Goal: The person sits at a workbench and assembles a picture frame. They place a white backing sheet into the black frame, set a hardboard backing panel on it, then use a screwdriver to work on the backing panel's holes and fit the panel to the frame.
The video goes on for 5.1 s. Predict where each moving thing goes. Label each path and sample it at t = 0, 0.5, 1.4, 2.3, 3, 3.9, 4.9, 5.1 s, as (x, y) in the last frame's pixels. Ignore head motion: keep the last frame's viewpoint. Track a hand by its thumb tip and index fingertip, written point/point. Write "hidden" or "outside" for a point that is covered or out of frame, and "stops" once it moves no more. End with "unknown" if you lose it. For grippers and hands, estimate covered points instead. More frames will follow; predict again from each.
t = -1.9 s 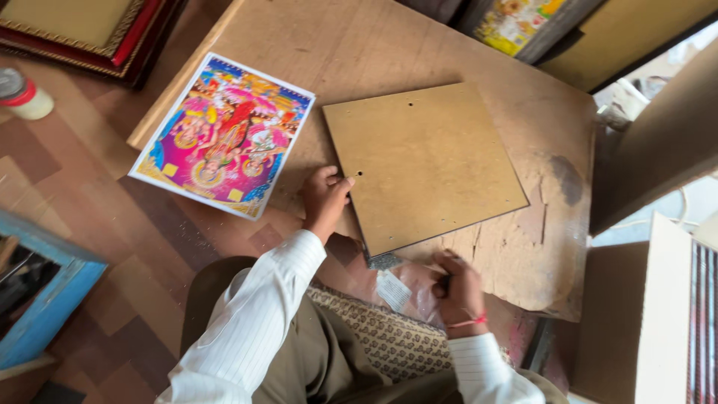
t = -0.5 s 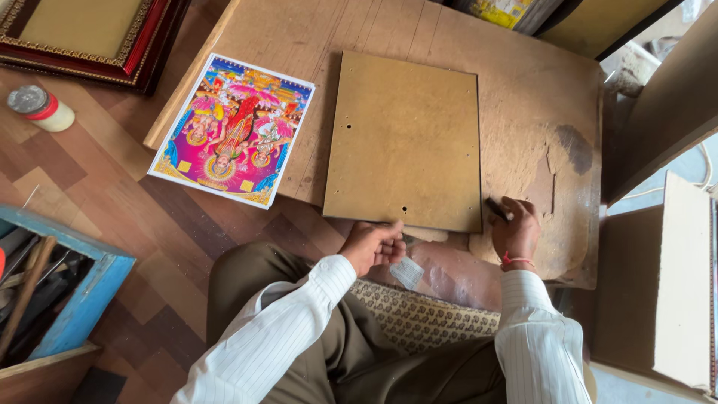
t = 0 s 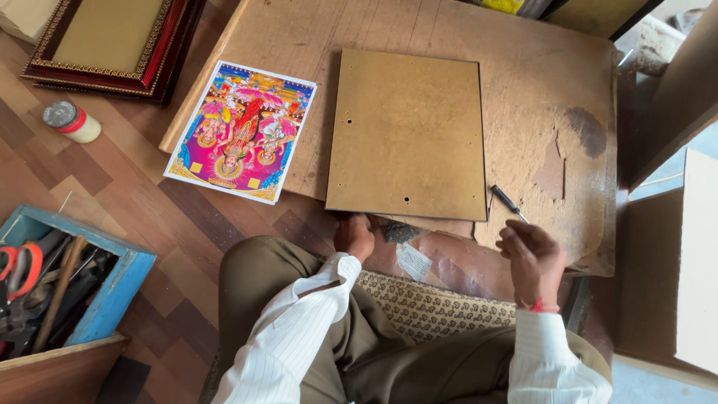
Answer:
small clear plastic screw bag with white label: (413, 261) (413, 262) (409, 258) (416, 263) (426, 268) stops
left hand: (363, 230)/(367, 226) (396, 231)/(382, 218) (386, 205)/(378, 198) (382, 241)/(379, 234) (396, 198)/(395, 196) (416, 209)/(418, 205) (400, 202)/(401, 204) (401, 203)/(402, 204)
right hand: (507, 229)/(509, 220) (420, 274)/(425, 256) (421, 279)/(411, 252) (411, 270)/(413, 258) (425, 225)/(427, 215) (432, 209)/(422, 209) (430, 213)/(432, 209) (429, 214)/(432, 208)

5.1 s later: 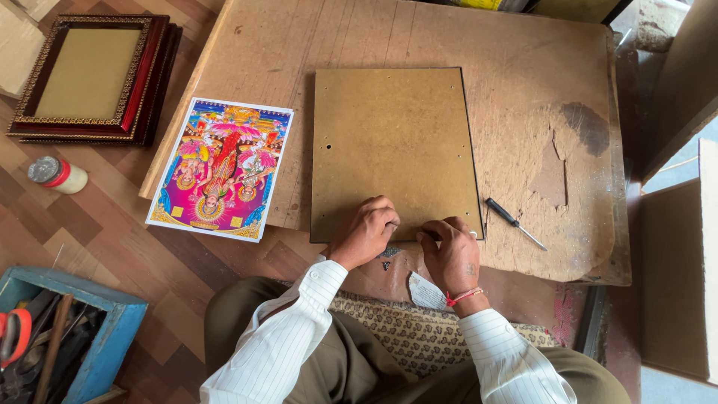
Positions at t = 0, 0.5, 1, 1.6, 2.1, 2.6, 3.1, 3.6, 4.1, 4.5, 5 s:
black-handled screwdriver: (515, 222) (515, 222) (523, 228) (519, 193) (412, 211) (410, 215) (408, 212) (409, 210) (409, 216) stops
left hand: (392, 225)/(393, 226) (388, 238)/(393, 231) (389, 242)/(395, 234) (395, 222)/(395, 222) stops
right hand: (422, 234)/(425, 228) (420, 234)/(423, 229) (463, 213)/(468, 202) (514, 197)/(540, 174) (419, 213)/(425, 179) (413, 214)/(426, 184) (414, 213)/(423, 185) (413, 210)/(426, 186) (410, 210)/(419, 184) (413, 208)/(423, 189) (409, 214)/(419, 203)

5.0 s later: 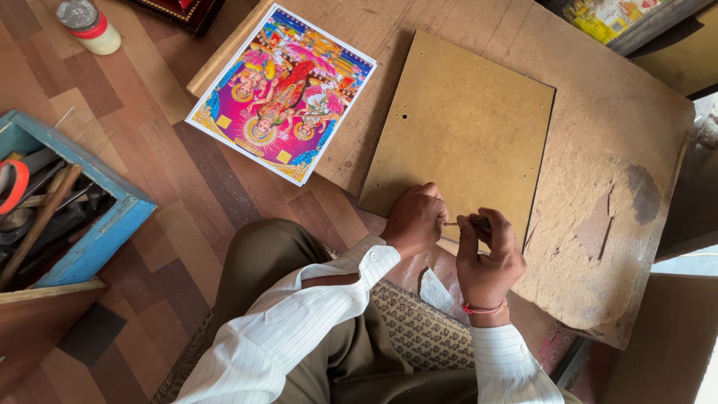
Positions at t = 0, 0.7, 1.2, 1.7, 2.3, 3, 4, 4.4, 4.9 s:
black frame with brown hardboard backing panel: (462, 137) (462, 137) (462, 137) (462, 137) (462, 137) (462, 137) (462, 154) stops
black-handled screwdriver: (470, 223) (463, 231) (490, 233) (470, 233) (472, 234) (478, 235) (491, 258) (499, 266) (493, 262)
left hand: (436, 217)/(440, 223) (431, 222)/(443, 223) (445, 224)/(451, 226) (442, 225)/(449, 228) (441, 226)/(449, 230) (445, 228)/(449, 230) (415, 233)/(393, 189) (460, 240)/(474, 248) (465, 243)/(474, 251)
right hand: (465, 218)/(483, 211) (464, 240)/(476, 241) (493, 224)/(491, 237) (469, 244)/(472, 233) (484, 247)/(485, 242) (484, 240)/(481, 236) (500, 272)/(496, 264) (506, 282)/(505, 273) (500, 273)/(497, 266)

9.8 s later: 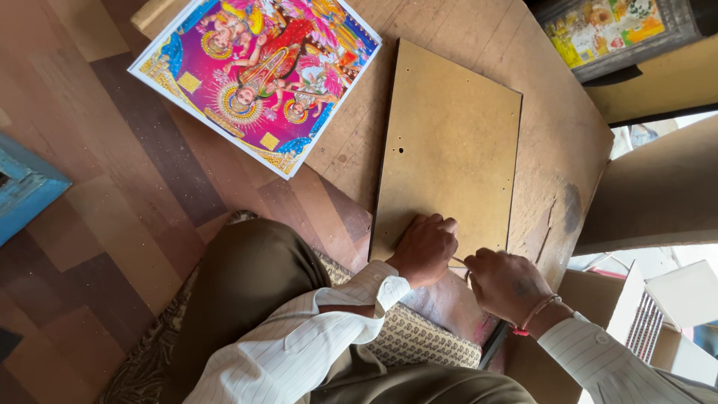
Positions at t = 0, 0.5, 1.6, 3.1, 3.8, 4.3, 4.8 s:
black frame with brown hardboard backing panel: (449, 154) (449, 154) (449, 154) (438, 165) (451, 173) stops
black-handled screwdriver: (464, 263) (463, 265) (462, 264) (499, 238) (510, 256) (491, 234) (503, 250)
left hand: (440, 252)/(441, 257) (439, 252)/(441, 257) (432, 247)/(438, 254) (393, 231)/(388, 236) (377, 235)/(368, 235) (378, 242)/(373, 238) (369, 227)/(367, 226)
right hand: (476, 276)/(470, 266) (468, 264)/(463, 267) (467, 274)/(464, 270) (483, 239)/(493, 232) (494, 253)/(495, 247) (475, 234)/(472, 234) (489, 248)/(489, 242)

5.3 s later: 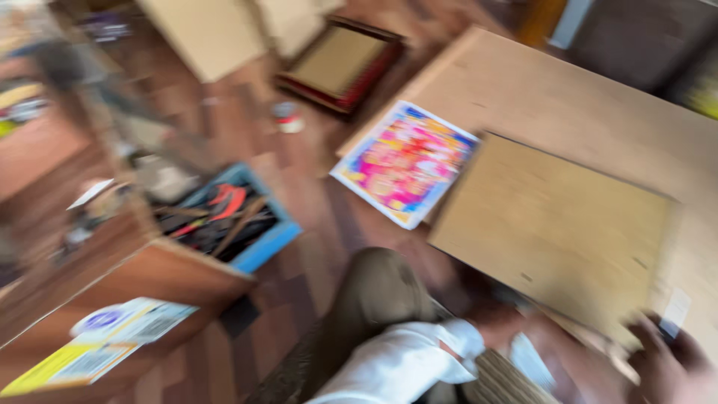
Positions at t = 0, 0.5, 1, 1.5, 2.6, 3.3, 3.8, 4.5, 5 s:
black-handled screwdriver: (671, 321) (674, 326) (676, 331) (679, 335) (684, 325) (681, 324) (680, 324) (682, 373) (697, 358)

